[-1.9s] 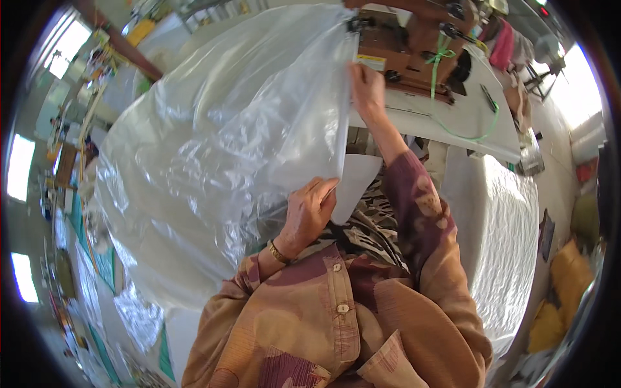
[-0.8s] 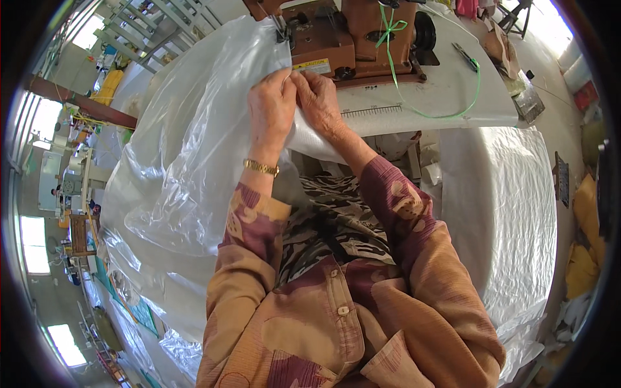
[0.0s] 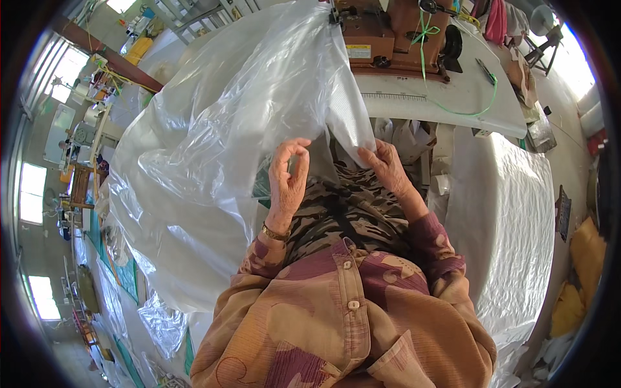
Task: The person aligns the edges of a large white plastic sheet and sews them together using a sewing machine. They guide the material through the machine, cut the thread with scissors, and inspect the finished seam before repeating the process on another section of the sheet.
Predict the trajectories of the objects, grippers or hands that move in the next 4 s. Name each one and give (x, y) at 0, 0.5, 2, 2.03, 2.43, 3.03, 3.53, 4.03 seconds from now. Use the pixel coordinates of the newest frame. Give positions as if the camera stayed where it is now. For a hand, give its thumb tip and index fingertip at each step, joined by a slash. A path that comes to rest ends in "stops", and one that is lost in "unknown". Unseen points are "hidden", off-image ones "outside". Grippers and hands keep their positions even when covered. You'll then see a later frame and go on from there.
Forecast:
large translucent white plastic sheet: (223, 136) (223, 142) (234, 147) (234, 147) (230, 151) (219, 136) (238, 131) (233, 139)
left hand: (312, 154)/(305, 148) (312, 157)/(311, 156) (313, 174)/(320, 148) (312, 173)/(320, 145) (310, 162)/(317, 152) (303, 131)/(305, 116) (345, 140)/(345, 136) (341, 173)/(348, 162)
right hand: (359, 150)/(356, 146) (370, 151)/(356, 156) (329, 191)/(326, 181) (328, 192)/(326, 182) (333, 192)/(333, 178) (323, 78)/(317, 72) (382, 134)/(390, 134) (358, 163)/(346, 162)

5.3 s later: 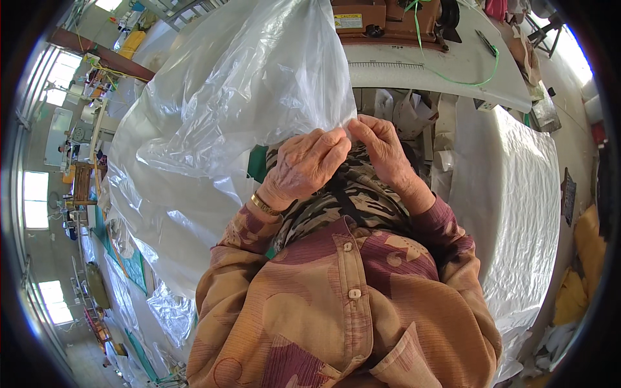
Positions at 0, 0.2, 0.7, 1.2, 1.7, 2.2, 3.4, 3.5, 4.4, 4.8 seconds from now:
large translucent white plastic sheet: (218, 121) (219, 119) (220, 122) (220, 122) (208, 130) (208, 133) (211, 139) (213, 140) (211, 124) (215, 103)
left hand: (337, 148)/(344, 140) (341, 151)/(349, 144) (330, 144)/(331, 134) (338, 157)/(337, 140) (309, 112)/(287, 91) (288, 179)/(285, 177) (335, 126)/(326, 112) (334, 127)/(329, 116) (330, 147)/(335, 137) (324, 134)/(329, 130)
right hand: (355, 120)/(345, 137) (348, 120)/(338, 138) (347, 122)/(335, 137) (335, 120)/(331, 136) (356, 100)/(338, 101) (330, 134)/(322, 135) (349, 148)/(360, 146) (347, 131)/(359, 133) (329, 83)/(336, 95) (322, 20)/(331, 33)

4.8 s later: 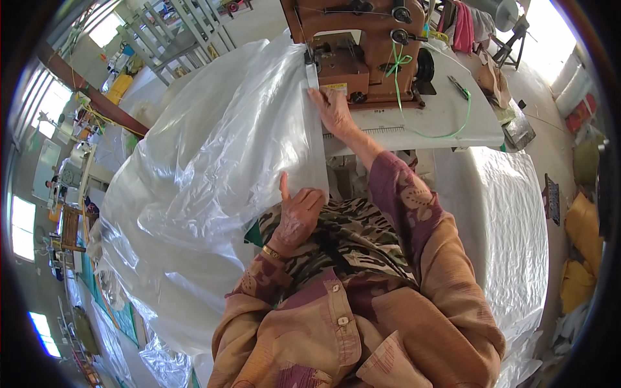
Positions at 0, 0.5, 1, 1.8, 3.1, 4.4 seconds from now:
large translucent white plastic sheet: (213, 175) (210, 168) (196, 168) (193, 180) (190, 172) (193, 180)
left hand: (318, 202)/(322, 198) (314, 133)/(315, 136) (308, 84)/(309, 83) (307, 75)/(303, 73) (294, 83)/(296, 80) (249, 89)/(226, 89)
right hand: (309, 90)/(317, 101) (314, 95)/(324, 97) (321, 87)/(316, 75) (323, 75)/(323, 69) (310, 91)/(318, 67) (304, 100)/(307, 77)

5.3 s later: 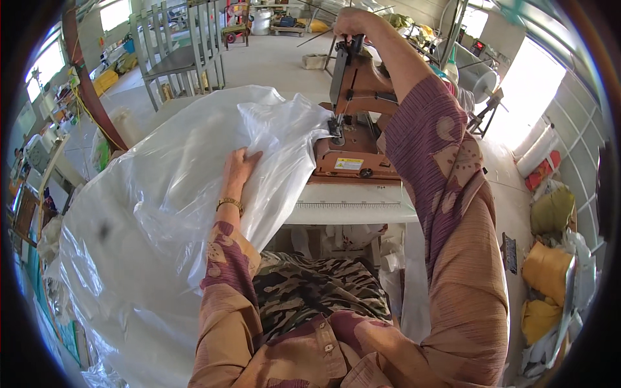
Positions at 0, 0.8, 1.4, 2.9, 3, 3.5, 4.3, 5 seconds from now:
large translucent white plastic sheet: (184, 204) (188, 212) (195, 222) (215, 246) (217, 246) (199, 237) (203, 249) (206, 253)
left hand: (260, 152)/(249, 157) (253, 152)/(239, 162) (245, 193)/(240, 194) (178, 188)/(152, 180) (177, 188)/(158, 182) (60, 230)/(55, 231) (213, 196)/(210, 182) (296, 235)/(291, 230)
right hand: (336, 33)/(342, 36) (346, 61)/(353, 51) (288, 231)/(281, 233) (362, 281)/(338, 268) (360, 280)/(338, 270) (330, 262)/(320, 265) (308, 274)/(301, 282) (314, 271)/(307, 274)

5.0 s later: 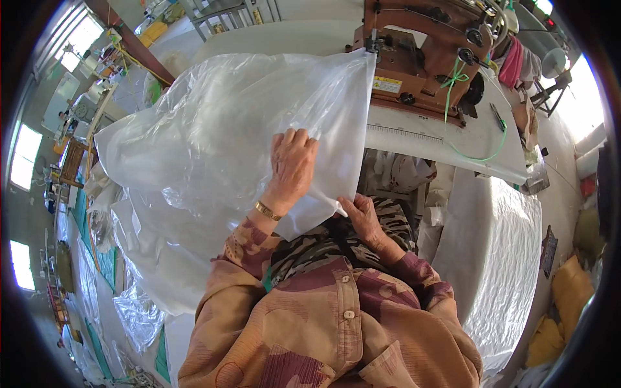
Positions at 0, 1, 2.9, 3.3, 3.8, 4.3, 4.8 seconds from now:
large translucent white plastic sheet: (228, 165) (231, 170) (234, 178) (234, 178) stops
left hand: (321, 153)/(316, 147) (344, 179)/(340, 170) (343, 221)/(344, 214) (312, 166)/(304, 152) (306, 166)/(301, 172) (345, 170)/(340, 166) (348, 172)/(351, 167)
right hand: (339, 198)/(333, 202) (338, 207)/(332, 206) (342, 164)/(336, 170) (349, 164)/(339, 165) (333, 175)/(325, 177) (346, 187)/(343, 185) (342, 205)/(352, 208)

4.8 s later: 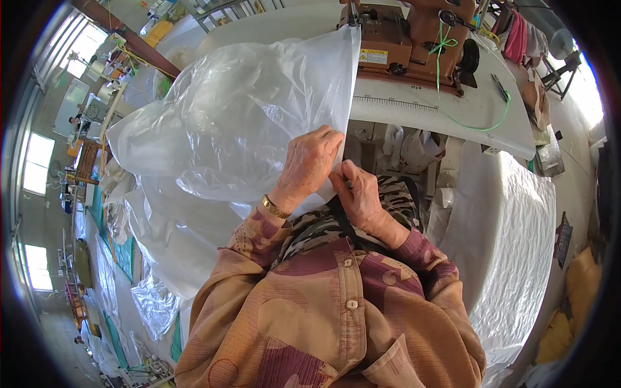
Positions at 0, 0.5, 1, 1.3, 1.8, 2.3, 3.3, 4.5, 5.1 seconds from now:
large translucent white plastic sheet: (228, 150) (228, 159) (226, 143) (224, 143) (215, 143) (217, 146) (227, 132) (231, 147) (223, 147)
left hand: (335, 143)/(338, 138) (333, 143)/(331, 129) (342, 151)/(343, 130) (350, 147)/(354, 132) (345, 148)/(349, 132) (349, 150)/(353, 134) (353, 59)/(356, 49) (253, 89)/(251, 88) (270, 134)/(264, 127)
right hand: (333, 177)/(343, 179) (327, 184)/(338, 183) (350, 45)/(357, 62) (356, 46)/(368, 60) (344, 62)/(345, 40) unknown

